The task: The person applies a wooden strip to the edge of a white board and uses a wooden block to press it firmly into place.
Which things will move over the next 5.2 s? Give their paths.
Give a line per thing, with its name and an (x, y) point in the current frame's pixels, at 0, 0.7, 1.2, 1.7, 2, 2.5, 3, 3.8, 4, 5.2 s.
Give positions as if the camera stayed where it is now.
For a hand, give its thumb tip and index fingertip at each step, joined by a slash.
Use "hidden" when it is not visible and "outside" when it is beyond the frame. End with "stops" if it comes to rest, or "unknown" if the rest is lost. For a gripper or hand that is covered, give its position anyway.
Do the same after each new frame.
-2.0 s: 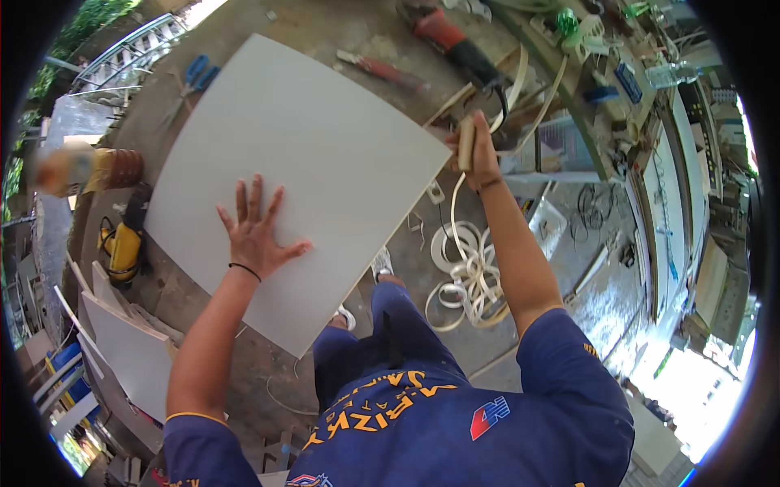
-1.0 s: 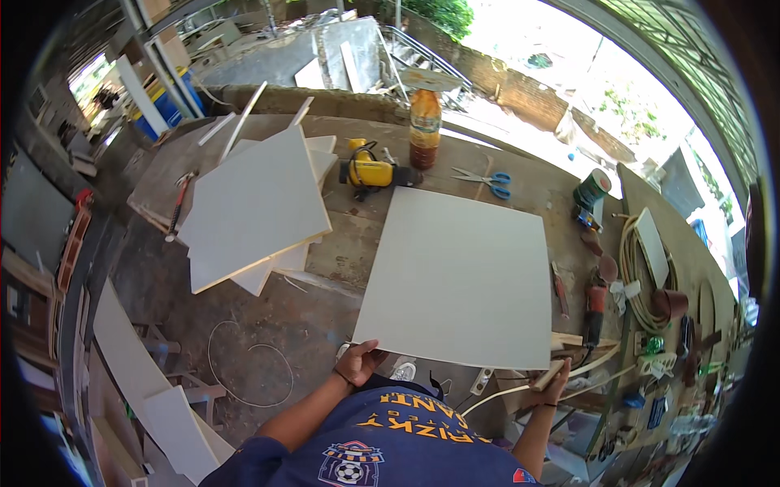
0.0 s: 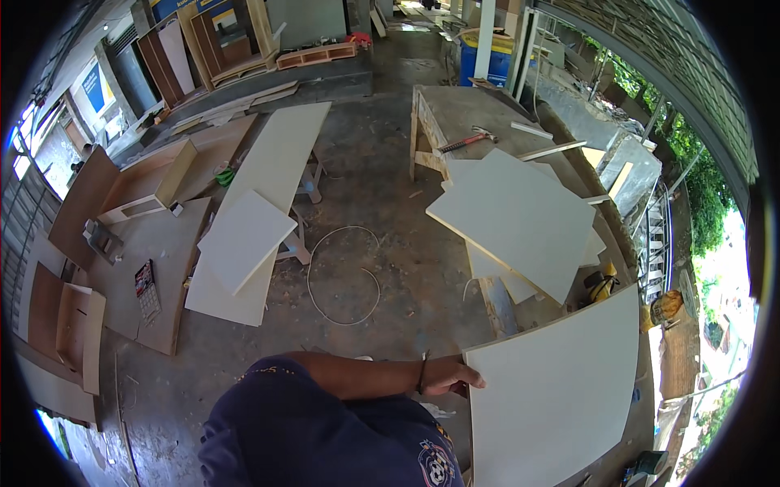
white square board: (555, 396) (232, 194) (234, 205) (232, 217) (237, 223) (248, 236) (250, 239) (287, 231) stops
white square board: (512, 222) (512, 222) (512, 222) (512, 222) (512, 222) (512, 222) (512, 222) (512, 222) (512, 222) (551, 249)
small wooden block: hidden hidden (424, 324) (434, 385) (430, 389) (417, 393) (402, 431) (448, 455) (494, 436) (568, 339)
left hand: (484, 382)/(494, 375) (261, 283)/(278, 276) (220, 272)/(225, 266) (221, 270)/(224, 269) (223, 274)/(226, 272) (235, 291)/(240, 292) (236, 285)/(244, 288) (389, 230)/(391, 234) (411, 204)/(405, 207) (437, 206)/(441, 214)
right hand: (552, 428)/(533, 421) (489, 333)/(467, 334) (447, 299)/(425, 306) (460, 364)/(437, 372) (454, 367)/(437, 377) (443, 372)/(425, 379) (428, 415)/(407, 413) (472, 456)/(463, 450) (515, 427)/(510, 422) (563, 329)/(567, 332)

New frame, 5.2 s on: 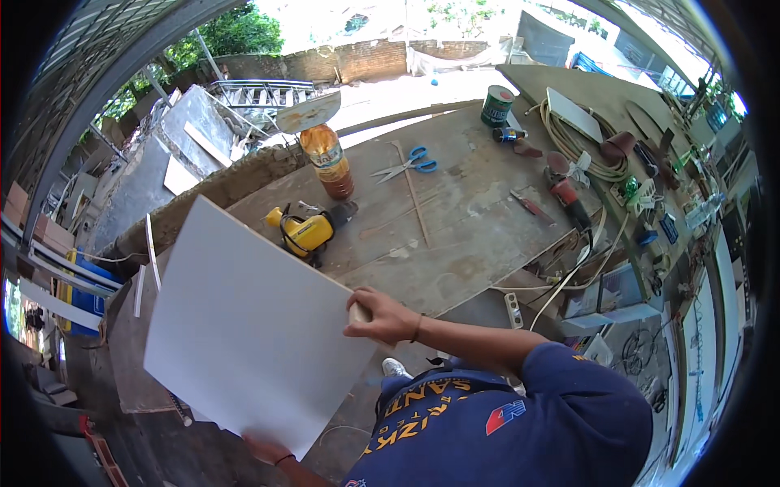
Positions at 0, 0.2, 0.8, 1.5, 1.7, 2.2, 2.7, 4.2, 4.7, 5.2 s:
white square board: (256, 326) (297, 294) (477, 242) (469, 237) (467, 238) (451, 246) (455, 243) stops
small wooden block: (360, 314) (446, 294) (579, 271) (556, 273) (549, 270) (548, 236) hidden (540, 206) stops
long pale edging strip: (555, 292) (555, 292) (555, 292) (555, 292) (555, 292) (555, 292) (555, 292) (559, 306) (576, 353) (426, 401)
left hand: (244, 436)/(249, 425) (268, 429)/(271, 418) (410, 322)/(409, 332) (385, 304)/(376, 317) (365, 304)/(363, 320) (356, 300)/(360, 316) (367, 299)/(365, 315) (385, 310)/(365, 310) (553, 305)/(544, 302) (229, 433)/(254, 447)
right hand: (350, 333)/(351, 310) (441, 315)/(436, 288) (571, 260)/(567, 257) (543, 257)/(542, 257) (540, 260)/(539, 261) (536, 219)/(535, 224) (524, 210)/(535, 197) (586, 234)/(588, 237) (521, 344)/(519, 337) (582, 362)/(582, 357)

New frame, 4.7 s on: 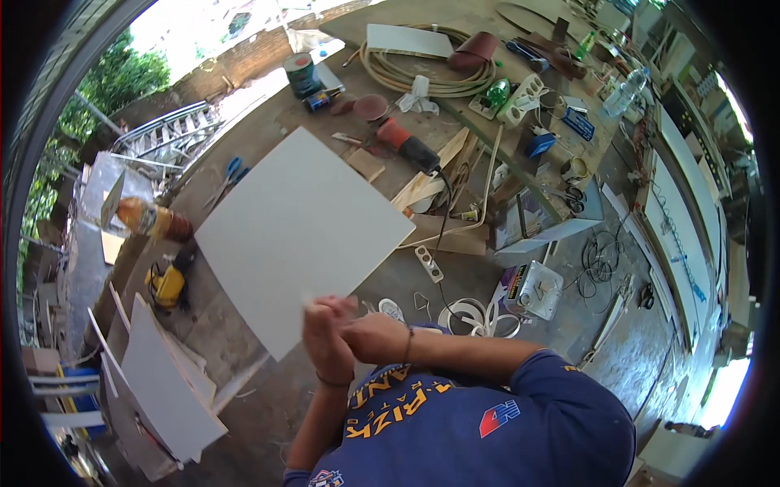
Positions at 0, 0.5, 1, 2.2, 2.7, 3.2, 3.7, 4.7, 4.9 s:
long pale edging strip: (469, 317) (327, 395) (256, 399) (286, 401) (291, 390) (307, 375) (318, 372) (344, 360) (366, 340)
left hand: (325, 312)/(332, 303) (149, 459)/(167, 466) (151, 460)/(164, 462) (183, 455)/(193, 461) (174, 445)/(185, 447) (178, 432)/(197, 428) (190, 426)/(207, 423) (224, 435)/(237, 425) (274, 419)/(276, 406)
right hand: (347, 343)/(342, 336) (505, 310)/(505, 302) (315, 390)/(303, 386) (350, 410)/(341, 397) (359, 365)/(358, 358) (384, 320)/(381, 312) (392, 312)/(393, 305) (396, 282)/(395, 279) (422, 276)/(413, 270)

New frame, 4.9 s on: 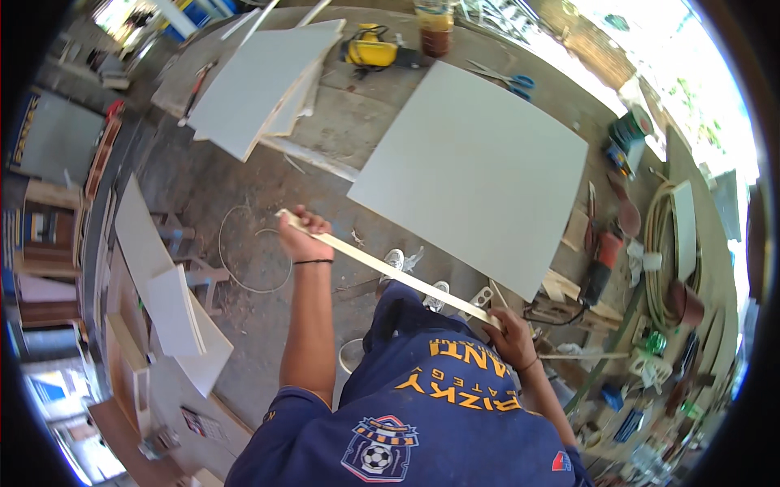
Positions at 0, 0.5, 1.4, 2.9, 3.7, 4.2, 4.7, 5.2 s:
long pale edging strip: (396, 274) (426, 251) (441, 250) (435, 247) (447, 257) (449, 259) (498, 286) (502, 290)
left hand: (283, 211)/(300, 209) (363, 210)/(364, 211) (371, 193)/(365, 196) (368, 195)/(359, 194) (432, 239)/(429, 239) (464, 293)/(450, 273) (493, 288)/(514, 260) (496, 288)/(511, 261)
right hand: (489, 325)/(492, 314) (514, 306)/(517, 313) (516, 306)/(518, 315) (514, 301)/(518, 309) (508, 302)/(509, 306) (509, 297)/(511, 310) (523, 306)/(523, 313) (525, 302)/(538, 288)

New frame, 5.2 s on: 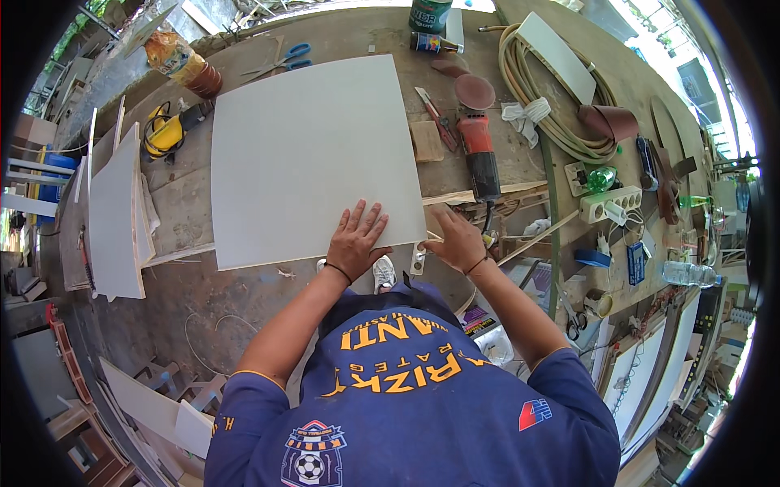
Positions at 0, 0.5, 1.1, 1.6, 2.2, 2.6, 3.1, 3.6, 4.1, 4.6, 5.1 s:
white square board: (317, 161) (317, 161) (314, 161) (322, 162) (312, 148) (271, 74) (259, 155) (225, 156) (223, 158) (224, 135) (203, 130)
long pale edging strip: (396, 247) (376, 247) (351, 252) (420, 246) (439, 298) (425, 255) (416, 293) (382, 205) (421, 164) (404, 163) (428, 174)
red utility knife: (436, 118) (436, 118) (436, 118) (436, 118) (436, 118) (436, 118) (436, 118) (436, 118) (428, 108) (415, 163) (373, 197)
left hand: (390, 250)/(385, 216) (348, 258)/(359, 229) (234, 272)/(238, 243) (234, 169)/(216, 175) (189, 153)/(207, 178) (106, 162)/(130, 147) (99, 209)/(113, 179) (153, 183)/(102, 163) (148, 175)/(92, 159) (139, 133)/(92, 122) (121, 96)/(102, 89)
right hand: (426, 242)/(432, 220) (423, 244)/(404, 213) (432, 244)/(410, 213) (425, 239)/(423, 222) (419, 262)/(419, 231) (387, 187)/(388, 176) (374, 189)/(369, 170) (374, 184)/(367, 182) (427, 110)/(429, 110) (416, 152)/(409, 152) (360, 223)/(374, 204)

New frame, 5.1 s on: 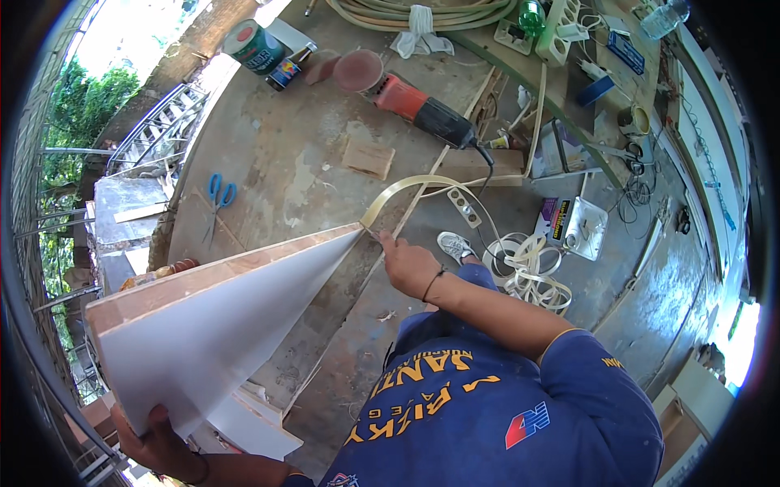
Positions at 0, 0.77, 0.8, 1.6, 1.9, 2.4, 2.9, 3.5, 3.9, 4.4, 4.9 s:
white square board: (219, 323) (222, 323) (220, 325) (224, 290) (222, 279) (308, 307) (334, 296) (319, 306) (321, 297) (321, 297) (328, 308)
long pale edging strip: (396, 187) (401, 189) (398, 189) (452, 201) (442, 183) (521, 282) (531, 296) (513, 254) (538, 218) (543, 216) (510, 174)
red utility knife: (379, 237) (385, 244) (385, 246) (307, 165) stops
left hand: (152, 404)/(136, 399) (149, 404)/(128, 398) (149, 402)/(130, 396) (141, 399)/(138, 409) (114, 368)/(121, 385) (197, 287)/(203, 307) (236, 273)/(239, 289) (459, 270)/(451, 256) (451, 266)/(444, 264) (449, 269)/(445, 265) (438, 285)/(430, 277)
right hand: (392, 260)/(387, 233) (400, 266)/(397, 247) (401, 267)/(399, 248) (378, 200)/(367, 189) (390, 224)/(381, 217) (468, 258)/(460, 254) (474, 258)/(468, 253) (468, 265)/(463, 259) (465, 233)/(469, 235) (516, 149)/(514, 138) (490, 90)/(485, 97)

